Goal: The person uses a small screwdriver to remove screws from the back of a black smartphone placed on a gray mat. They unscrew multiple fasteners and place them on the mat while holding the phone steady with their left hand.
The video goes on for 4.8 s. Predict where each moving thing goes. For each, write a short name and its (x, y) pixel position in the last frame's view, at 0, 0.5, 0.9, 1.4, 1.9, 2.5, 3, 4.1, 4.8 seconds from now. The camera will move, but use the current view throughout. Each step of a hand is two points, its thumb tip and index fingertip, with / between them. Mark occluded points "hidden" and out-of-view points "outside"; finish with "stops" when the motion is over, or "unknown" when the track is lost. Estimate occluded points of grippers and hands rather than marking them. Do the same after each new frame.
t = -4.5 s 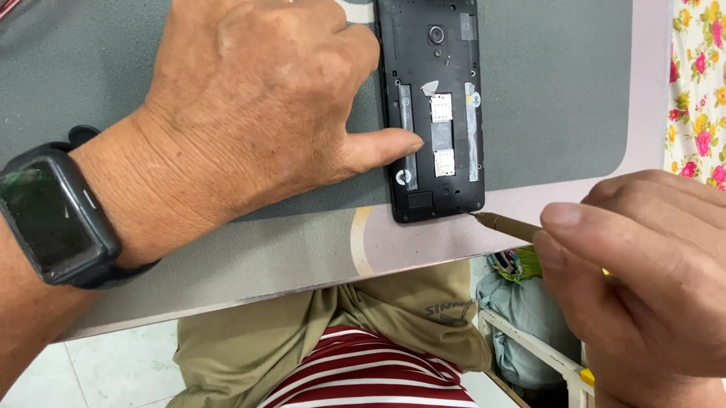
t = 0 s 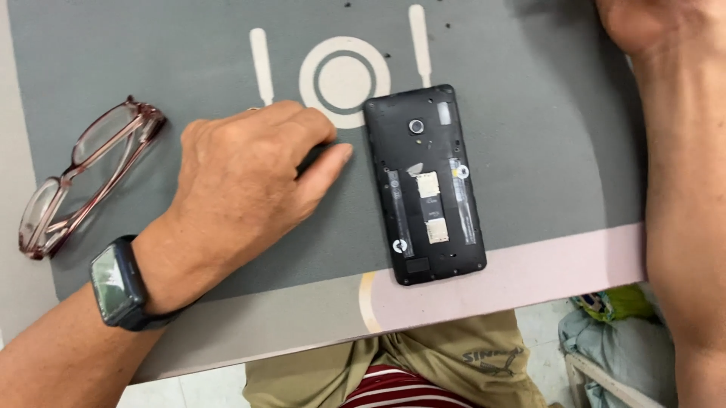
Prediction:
tiny black screw: hidden hidden hidden (446, 11) (446, 11) outside outside outside outside
left hand: (337, 144)/(315, 151) (338, 145)/(322, 144) (350, 155)/(322, 148) (353, 162)/(319, 167) (358, 167)/(323, 161) (357, 167)/(325, 160) (355, 165)/(321, 163) (353, 164)/(319, 166) (352, 162)/(318, 168)

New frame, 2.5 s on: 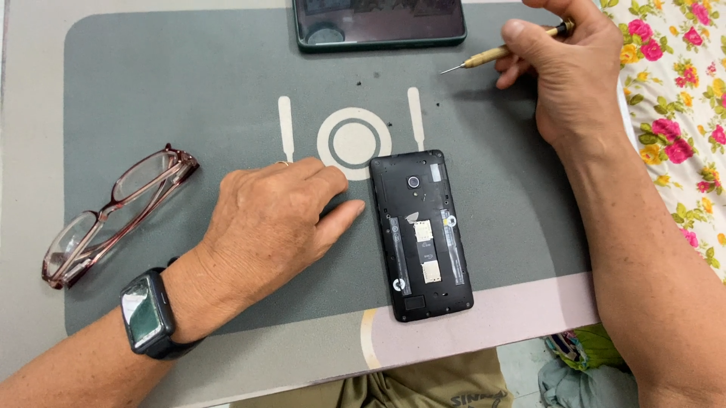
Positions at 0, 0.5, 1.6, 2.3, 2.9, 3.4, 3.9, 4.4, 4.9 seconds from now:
small brass screwdriver: (501, 51) (522, 42) (550, 21) (553, 18) (526, 175) (518, 175) (515, 175) (515, 176) (523, 170)
tiny black screw: (440, 74) (461, 55) (513, 10) (516, 6) (468, 207) (451, 204) (449, 202) (448, 201) (454, 162)
right hand: (507, 30)/(524, 1) (529, 12)/(532, 8) (564, 4)/outside outside (532, 152)/(536, 123) (523, 152)/(531, 130) (520, 151)/(530, 131) (519, 147)/(536, 131) (532, 143)/(547, 163)

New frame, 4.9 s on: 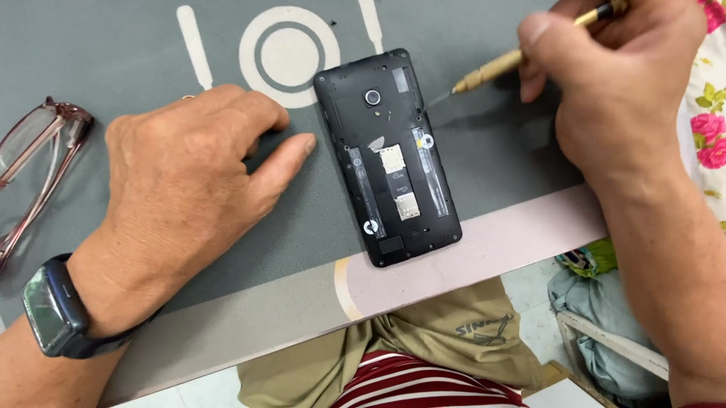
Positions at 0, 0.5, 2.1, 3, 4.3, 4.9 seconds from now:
small brass screwdriver: (513, 60) outside outside outside outside outside
tiny black screw: (421, 63) (422, 4) outside (511, 12) (487, 5) outside
left hand: (300, 129)/(269, 136) (300, 129)/(270, 134) outside (387, 23)/(385, 39) (360, 127)/(318, 154) (356, 127)/(311, 156)
right hand: (523, 18)/(543, 43) outside outside outside outside outside

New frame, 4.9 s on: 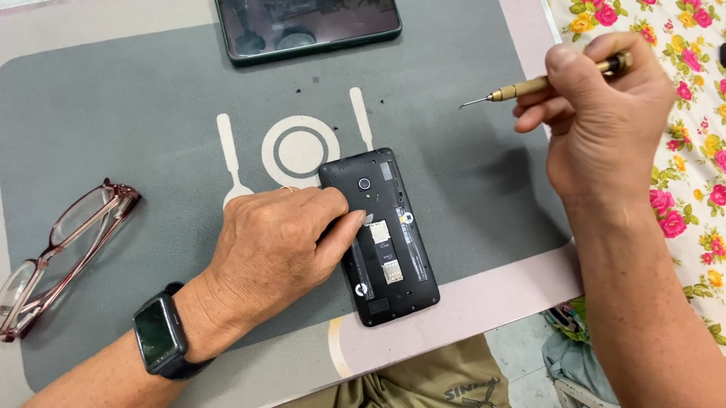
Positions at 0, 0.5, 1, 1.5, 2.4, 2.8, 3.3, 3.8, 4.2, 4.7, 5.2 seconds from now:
small brass screwdriver: (538, 85) (533, 83) (541, 85) (531, 96) (473, 168) (471, 171) (470, 171) (472, 175) (469, 179) stops
tiny black screw: (461, 108) (479, 86) (468, 93) (458, 110) (406, 197) stops
right hand: (552, 51)/(584, 68) (551, 55)/(553, 67) (558, 53)/(572, 82) (550, 73)/(570, 88) (473, 145)/(500, 151) (468, 147)/(498, 153) (465, 153)/(499, 153) (474, 159)/(510, 138) (472, 162)/(509, 146) stops

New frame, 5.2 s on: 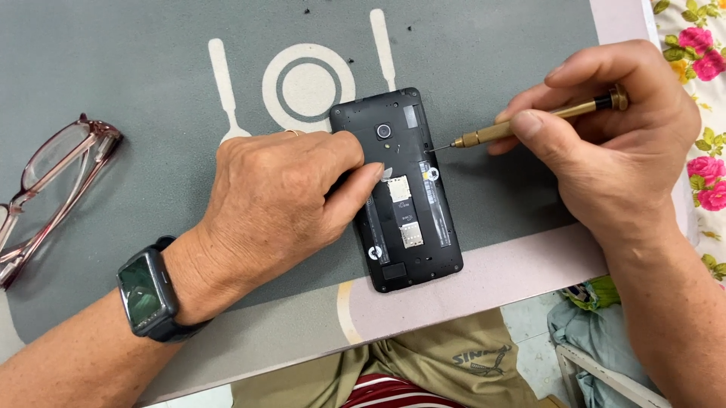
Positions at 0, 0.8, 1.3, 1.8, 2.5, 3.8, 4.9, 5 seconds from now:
small brass screwdriver: (508, 129) (474, 109) (457, 119) (473, 120) (482, 121) (492, 118) stops
left hand: (368, 161)/(324, 184) (362, 164)/(319, 186) (364, 164)/(322, 180) (366, 165)/(332, 174) (367, 166)/(333, 174) (344, 185)/(407, 151) (355, 179)/(406, 149) (351, 179)/(406, 149)
right hand: (513, 108)/(562, 85) (428, 110)/(443, 84) (454, 126)/(398, 78) (460, 113)/(415, 75) (446, 109)/(435, 60) (488, 117)/(435, 53) (454, 109)/(428, 62) (461, 102)/(432, 67)

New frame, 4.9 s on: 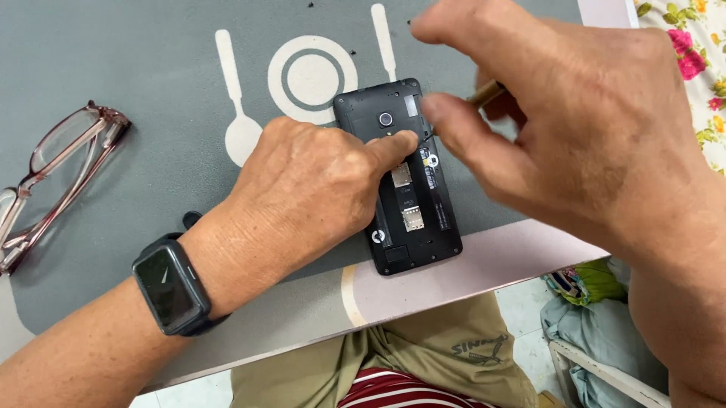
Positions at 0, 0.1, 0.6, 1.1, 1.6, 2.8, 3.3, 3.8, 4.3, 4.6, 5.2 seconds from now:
small brass screwdriver: (485, 94) (489, 93) (485, 94) (484, 92) (494, 95) (494, 95) (494, 94) (489, 90) (490, 94) (485, 95) (502, 90)
right hand: (455, 89)/(431, 42) (462, 82)/(435, 47) (482, 99)/(430, 56) (474, 85)/(434, 65) (466, 80)/(443, 65) (455, 82)/(440, 62) (471, 86)/(436, 58) (462, 88)/(431, 48) (470, 78)/(436, 63) (463, 91)/(434, 63) (471, 70)/(447, 57)

